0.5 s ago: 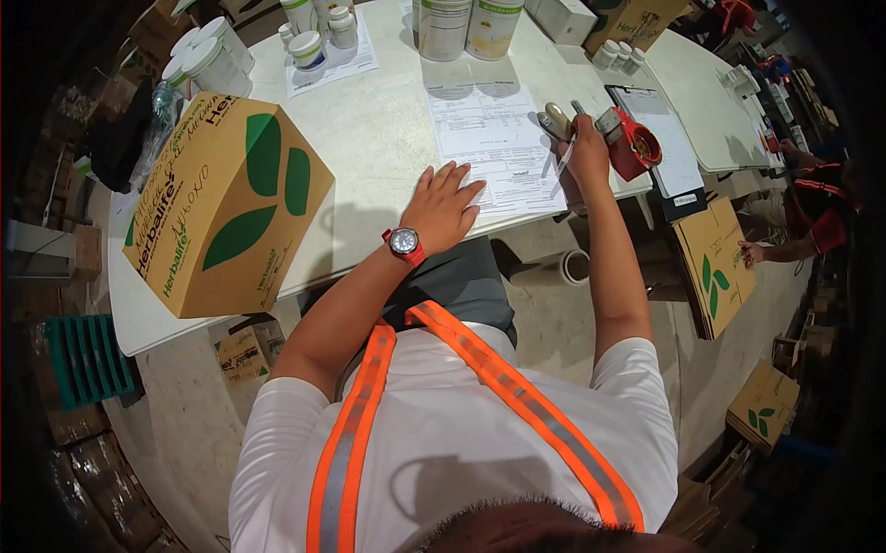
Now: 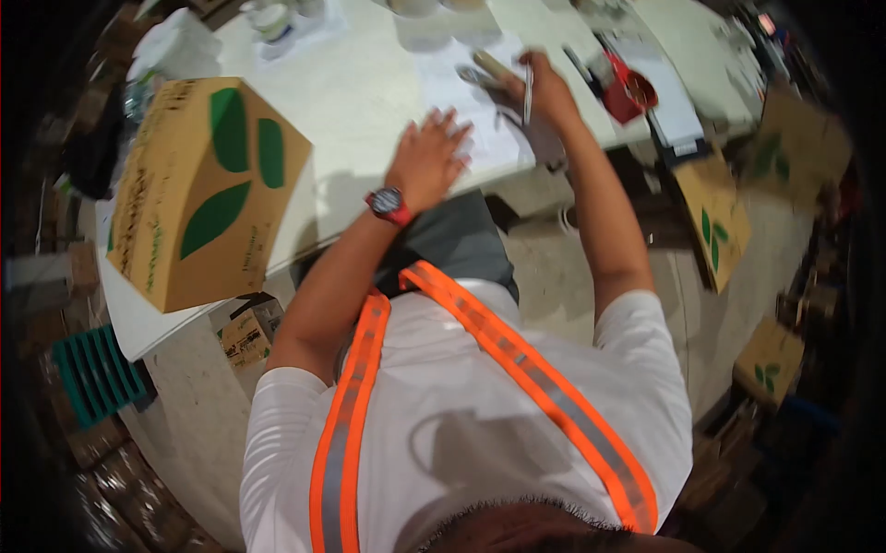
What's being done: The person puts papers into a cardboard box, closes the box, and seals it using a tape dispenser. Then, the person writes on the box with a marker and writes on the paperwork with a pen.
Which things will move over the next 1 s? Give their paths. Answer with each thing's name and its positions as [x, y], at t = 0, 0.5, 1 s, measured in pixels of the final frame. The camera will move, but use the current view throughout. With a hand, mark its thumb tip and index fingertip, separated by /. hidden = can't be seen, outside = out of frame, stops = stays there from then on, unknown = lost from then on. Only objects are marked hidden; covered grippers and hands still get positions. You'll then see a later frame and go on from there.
white pen: [527, 95] [552, 116] [544, 90]
left hand: [462, 158]/[464, 126] [353, 309]/[246, 260] outside
right hand: [516, 80]/[525, 63] [550, 94]/[563, 95] [556, 74]/[561, 61]

